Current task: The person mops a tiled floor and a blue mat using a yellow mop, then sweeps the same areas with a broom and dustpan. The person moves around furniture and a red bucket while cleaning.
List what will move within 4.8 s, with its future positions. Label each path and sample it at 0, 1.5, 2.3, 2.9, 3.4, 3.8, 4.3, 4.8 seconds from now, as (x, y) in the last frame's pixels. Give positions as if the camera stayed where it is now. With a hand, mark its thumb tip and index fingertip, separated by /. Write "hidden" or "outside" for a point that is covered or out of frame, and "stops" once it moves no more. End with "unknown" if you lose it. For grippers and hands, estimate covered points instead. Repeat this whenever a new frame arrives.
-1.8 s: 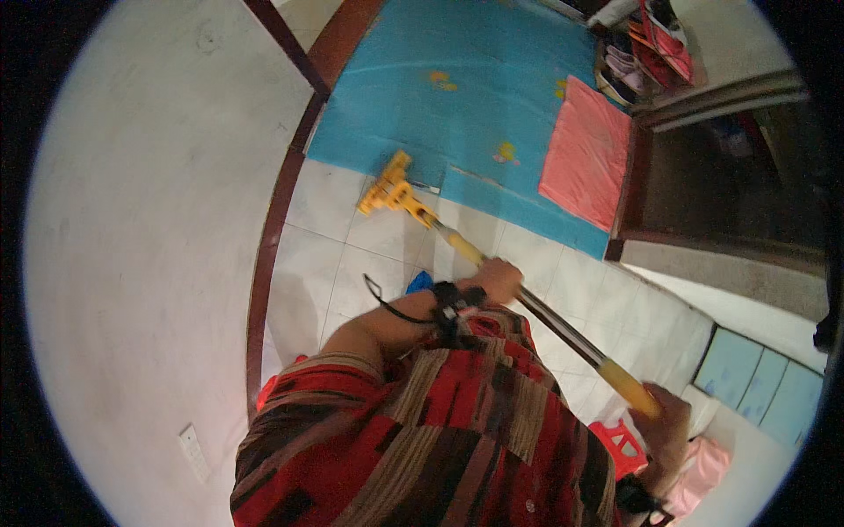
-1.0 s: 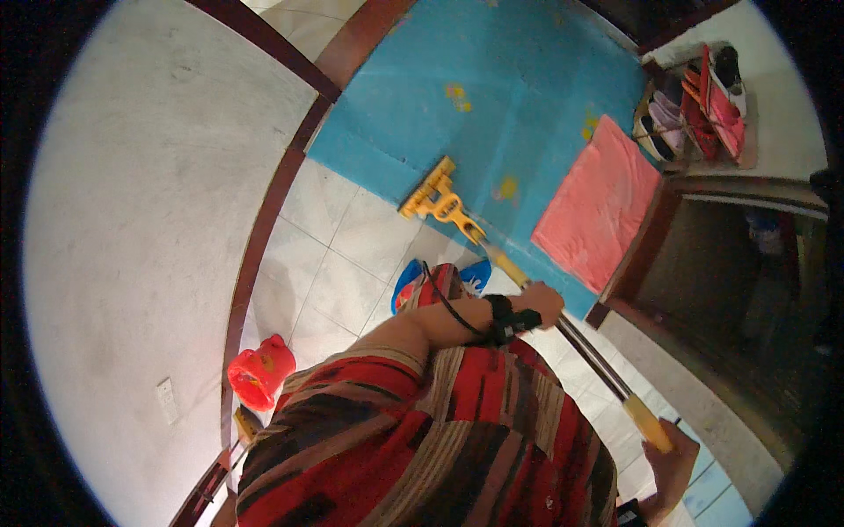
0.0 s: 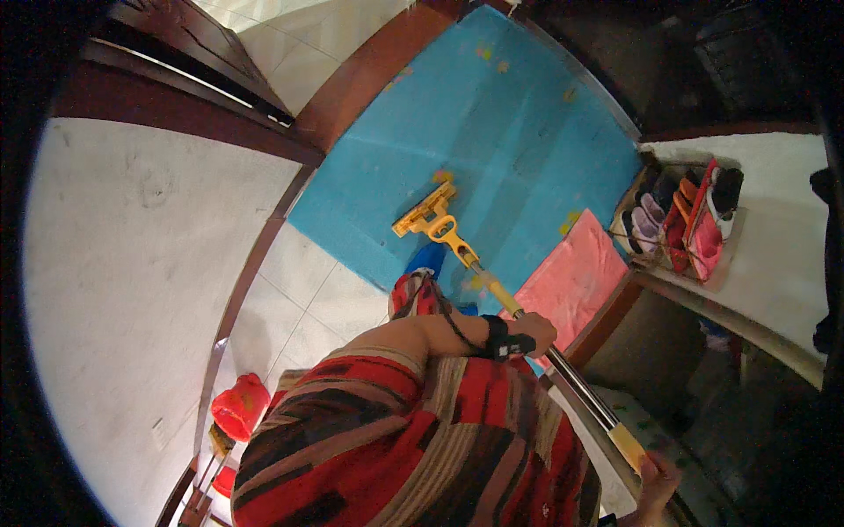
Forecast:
yellow sponge mop with metal handle: (559, 364) (554, 138) (658, 129) (661, 137) (611, 34) (607, 59) (681, 176) (686, 249)
left hand: (533, 349)/(534, 345) (512, 154)/(508, 151) (626, 145)/(620, 141) (628, 144)/(626, 144) (585, 48)/(584, 45) (570, 69)/(570, 66) (651, 174)/(652, 170) (665, 245)/(663, 242)
right hand: (646, 461)/(652, 457) (663, 175)/(663, 169) (760, 169)/(759, 165) (754, 177)/(756, 176) (695, 76)/(695, 73) (686, 105)/(686, 103) (739, 247)/(740, 246) (723, 321)/(724, 324)

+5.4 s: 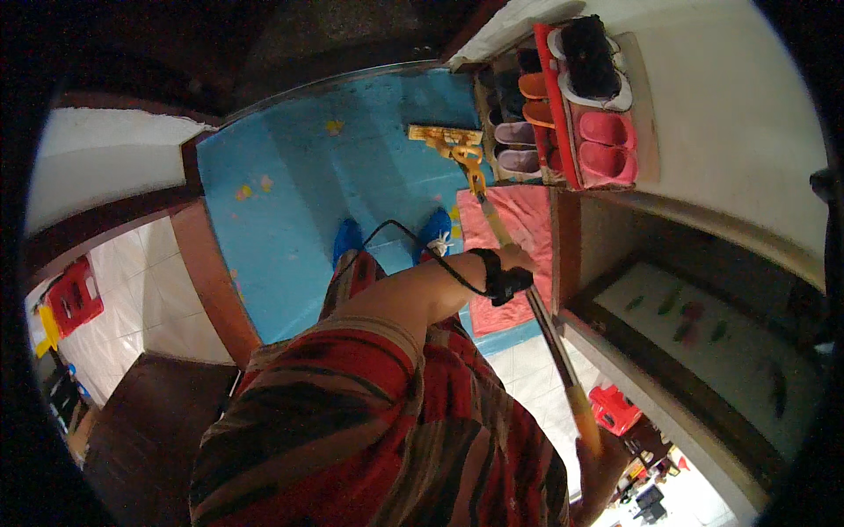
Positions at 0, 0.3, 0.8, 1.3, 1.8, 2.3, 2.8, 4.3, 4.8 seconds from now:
yellow sponge mop with metal handle: (535, 300) (524, 281) (489, 342) (458, 445) (377, 326) (429, 415) (282, 287) (430, 424) (440, 458)
left hand: (523, 277)/(518, 275) (522, 266)/(524, 253) (483, 298)/(482, 297) (449, 425)/(450, 419) (378, 295)/(371, 291) (427, 402)/(422, 395) (287, 256)/(282, 249) (416, 399)/(413, 396) (427, 437)/(427, 433)
right hand: (581, 440)/(597, 427) (577, 432)/(597, 417) (503, 462)/(518, 442) outside (436, 458)/(439, 434) (485, 521)/(490, 508) (360, 403)/(352, 371) (456, 513)/(463, 504) outside

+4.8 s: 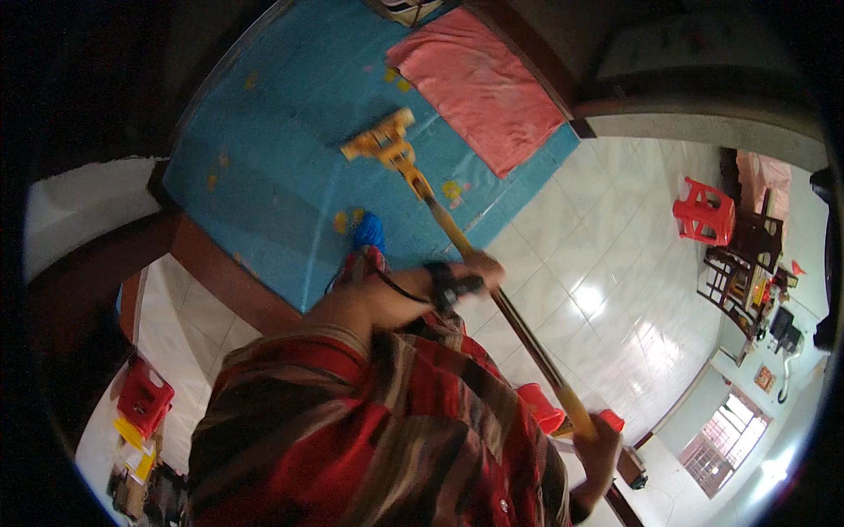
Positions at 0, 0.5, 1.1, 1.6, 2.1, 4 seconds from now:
yellow sponge mop with metal handle: (502, 302) (513, 262) (566, 358) (512, 321) (482, 320) (557, 347)
left hand: (480, 290)/(477, 283) (480, 245)/(477, 240) (541, 347)/(540, 343) (493, 317)/(487, 311) (467, 305)/(461, 301) (552, 334)/(542, 332)
right hand: (578, 430)/(583, 415) (591, 362)/(593, 346) (624, 439)/(626, 428) (608, 406)/(605, 392) (596, 400)/(593, 389) (661, 389)/(656, 376)

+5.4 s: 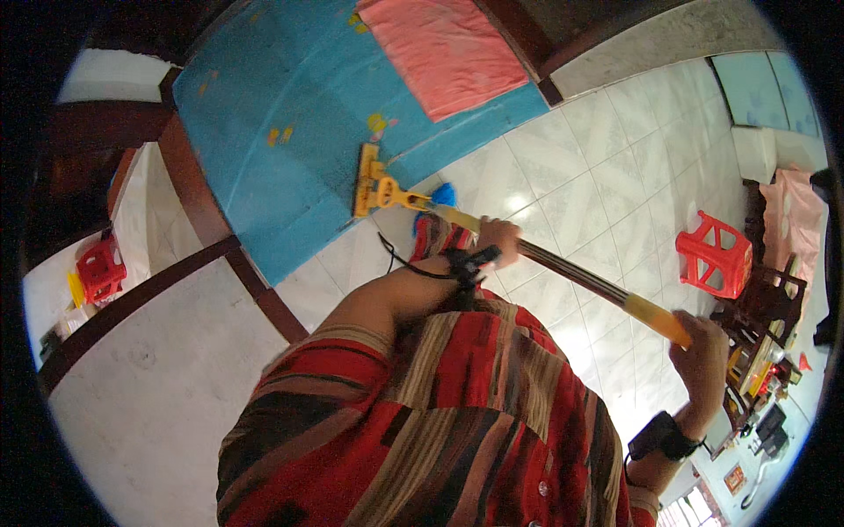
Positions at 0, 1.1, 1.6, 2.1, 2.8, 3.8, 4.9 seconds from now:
yellow sponge mop with metal handle: (530, 250) (602, 213) (656, 204) (698, 199) (685, 250) (639, 267) (663, 308)
left hand: (511, 247)/(509, 244) (541, 208)/(532, 206) (600, 202)/(590, 199) (659, 203)/(656, 200) (642, 236)/(641, 235) (594, 256)/(588, 249) (631, 291)/(630, 289)
right hand: (680, 346)/(681, 316) (747, 278)/(736, 285) (774, 251)/(767, 262) (800, 280)/(793, 292) (751, 331)/(744, 340) (713, 343)/(703, 353) (696, 397)/(690, 401)

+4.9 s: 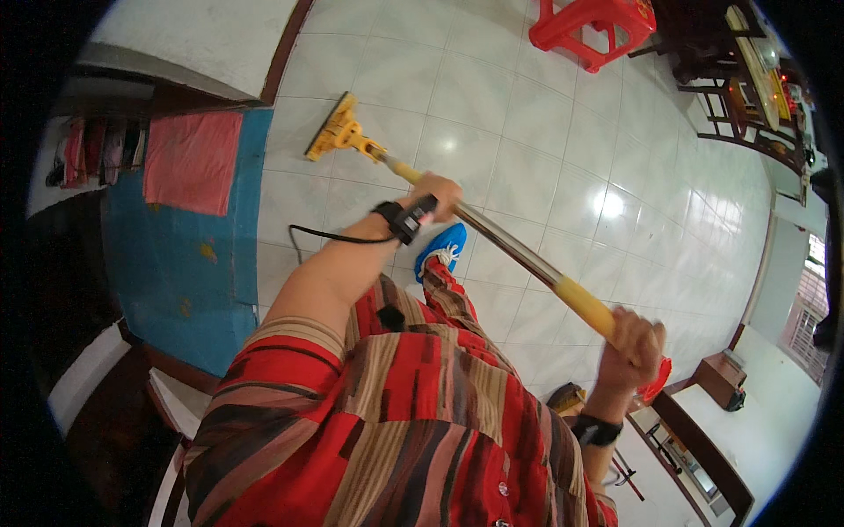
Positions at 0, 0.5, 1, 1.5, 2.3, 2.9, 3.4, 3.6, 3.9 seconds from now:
yellow sponge mop with metal handle: (471, 217) (588, 291) (497, 156) (580, 187) (397, 13) outside outside outside outside
left hand: (446, 214)/(444, 211) (552, 279)/(552, 275) (466, 169)/(463, 163) (546, 196)/(545, 195) (388, 61)/(387, 60) (394, 0)/outside outside outside outside
right hand: (644, 340)/(635, 350) (714, 409)/(706, 419) (677, 240)/(682, 256) (774, 314)/(763, 336) outside outside unknown

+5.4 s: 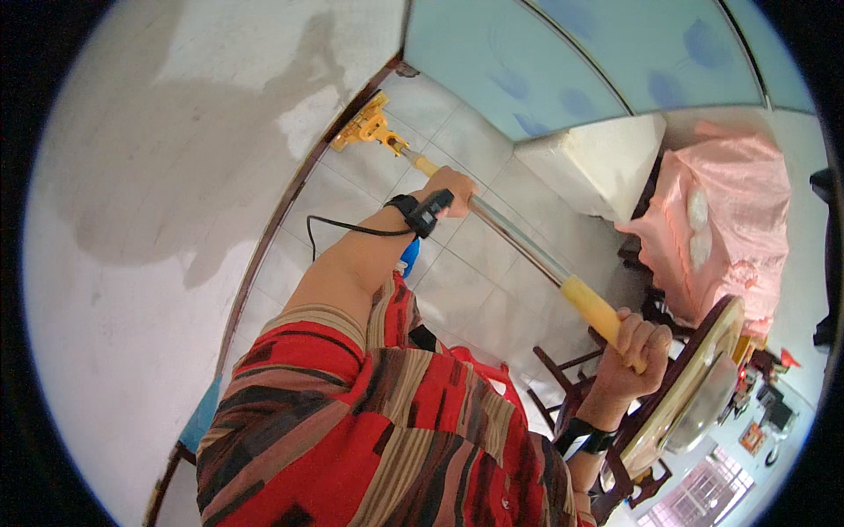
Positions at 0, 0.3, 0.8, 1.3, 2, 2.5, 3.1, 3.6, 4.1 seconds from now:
yellow sponge mop with metal handle: (484, 212) (524, 302) (547, 283) (527, 376) (560, 343) (495, 448) (547, 355) (606, 422) (638, 354)
left hand: (463, 206)/(460, 202) (502, 294)/(496, 286) (513, 268)/(512, 264) (499, 359)/(500, 353) (534, 320)/(536, 316) (469, 422)/(471, 420) (504, 304)/(503, 296) (562, 397)/(565, 394) (610, 321)/(615, 321)
right hand: (654, 341)/(644, 355) (657, 432)/(646, 441) (644, 436)/(631, 441) (591, 511)/(577, 519) (584, 472)/(577, 480) outside (585, 447)/(576, 453) (633, 514)/(621, 520) (639, 432)/(633, 438)

